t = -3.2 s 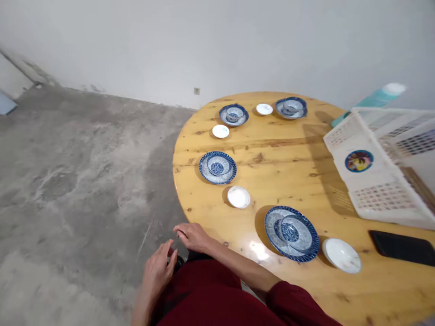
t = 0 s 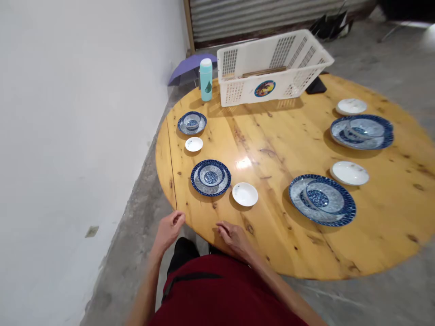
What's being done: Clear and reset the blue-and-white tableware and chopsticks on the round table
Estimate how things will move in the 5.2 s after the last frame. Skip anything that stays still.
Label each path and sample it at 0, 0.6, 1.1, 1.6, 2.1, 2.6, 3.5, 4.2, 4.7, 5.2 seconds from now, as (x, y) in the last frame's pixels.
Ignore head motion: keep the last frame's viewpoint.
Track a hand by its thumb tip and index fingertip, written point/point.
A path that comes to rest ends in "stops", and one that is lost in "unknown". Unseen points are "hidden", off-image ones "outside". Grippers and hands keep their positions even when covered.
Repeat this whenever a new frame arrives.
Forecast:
blue-and-white bowl: (192, 121) (192, 121) (193, 121) (200, 119) (214, 176) (215, 176) (213, 172) (218, 222) (275, 309) (319, 299)
left hand: (183, 216)/(185, 221) (175, 134)/(176, 139) (185, 119)/(187, 125) (186, 119)/(188, 123) (200, 164)/(201, 168) (203, 163)/(205, 160) (204, 161)/(204, 167) (212, 208)/(211, 212) (276, 298)/(265, 302) (316, 282)/(302, 281)
right hand: (220, 229)/(213, 226) (218, 226)/(218, 226) (204, 228)/(207, 232) (212, 213)/(213, 215) (220, 171)/(223, 171) (224, 175)/(229, 174) (218, 175)/(214, 178) (223, 229)/(217, 233) outside outside/(337, 322)

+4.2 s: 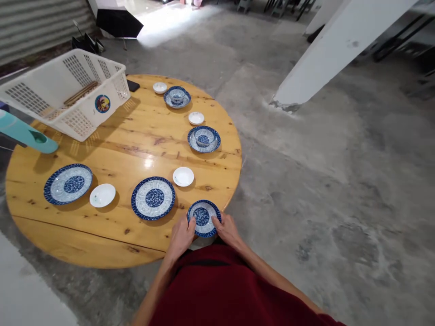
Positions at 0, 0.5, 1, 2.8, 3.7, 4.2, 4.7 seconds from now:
blue-and-white bowl: (204, 218) (282, 203) (272, 170) (207, 128) (230, 133) (263, 116) (276, 96)
left hand: (193, 217)/(196, 220) (261, 201)/(262, 210) (253, 175)/(251, 182) (200, 137)/(195, 140) (220, 141)/(216, 141) (254, 123)/(249, 125) (268, 103)/(263, 107)
right hand: (213, 216)/(215, 223) (278, 202)/(274, 209) (270, 170)/(269, 178) (210, 128)/(207, 128) (233, 134)/(228, 139) (264, 120)/(260, 126) (276, 100)/(271, 108)

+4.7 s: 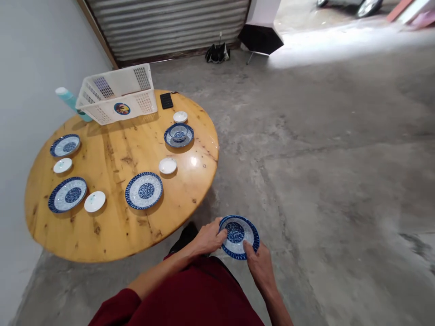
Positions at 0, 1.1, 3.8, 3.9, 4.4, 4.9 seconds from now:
blue-and-white bowl: (239, 236) (193, 133) (183, 131) (186, 130) (208, 123) (223, 128)
left hand: (225, 231)/(227, 226) (182, 137)/(184, 142) (179, 128)/(181, 133) (182, 126)/(183, 132) (204, 120)/(199, 124) (218, 128)/(216, 129)
right hand: (245, 239)/(242, 240) (199, 131)/(200, 133) (189, 128)/(181, 129) (191, 127)/(182, 128) (210, 121)/(205, 125) (227, 125)/(221, 129)

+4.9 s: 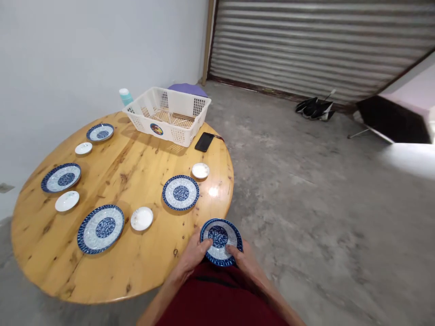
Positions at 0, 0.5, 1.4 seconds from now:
blue-and-white bowl: (221, 242) (248, 221) (273, 156)
left hand: (213, 240)/(215, 231) (240, 220)/(240, 214) (270, 156)/(265, 156)
right hand: (228, 245)/(221, 235) (255, 224)/(246, 219) (277, 157)/(270, 162)

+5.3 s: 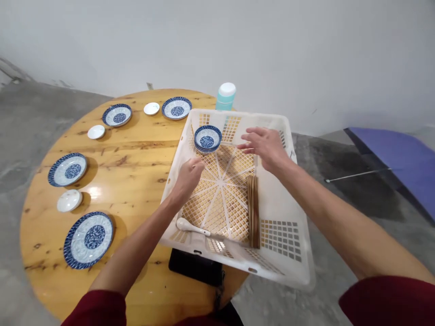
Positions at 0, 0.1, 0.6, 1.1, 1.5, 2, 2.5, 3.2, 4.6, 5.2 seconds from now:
right hand: (241, 136)/(243, 133) (261, 139)/(262, 135) outside/(233, 318) outside outside (11, 302)/(14, 298) (7, 268)/(13, 264) outside/(0, 219) (32, 134)/(37, 135) (75, 110)/(79, 111)

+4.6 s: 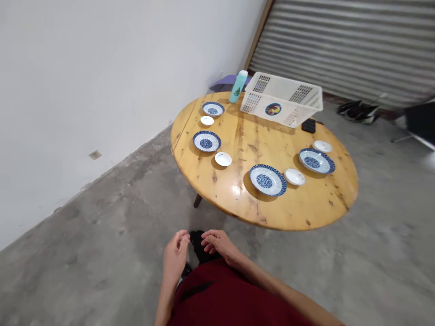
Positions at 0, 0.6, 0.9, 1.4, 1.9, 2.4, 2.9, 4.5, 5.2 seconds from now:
blue-and-white plate: (213, 109) (213, 109) (213, 109) (213, 109) (213, 108) (219, 105) (205, 139) (208, 140) (199, 140)
left hand: (186, 235)/(187, 233) (171, 161)/(172, 166) (180, 134)/(181, 141) (196, 109)/(194, 113) (205, 106)/(205, 107) (206, 101)/(204, 103) (197, 127)/(192, 127) (207, 127)/(203, 129) (199, 125)/(199, 130)
right hand: (205, 240)/(201, 238) (187, 168)/(185, 168) (190, 151)/(189, 155) (192, 147)/(194, 154) (196, 148)/(195, 156) (206, 142)/(205, 148) (209, 137)/(206, 143) (212, 143)/(208, 146) (207, 146)/(206, 148)

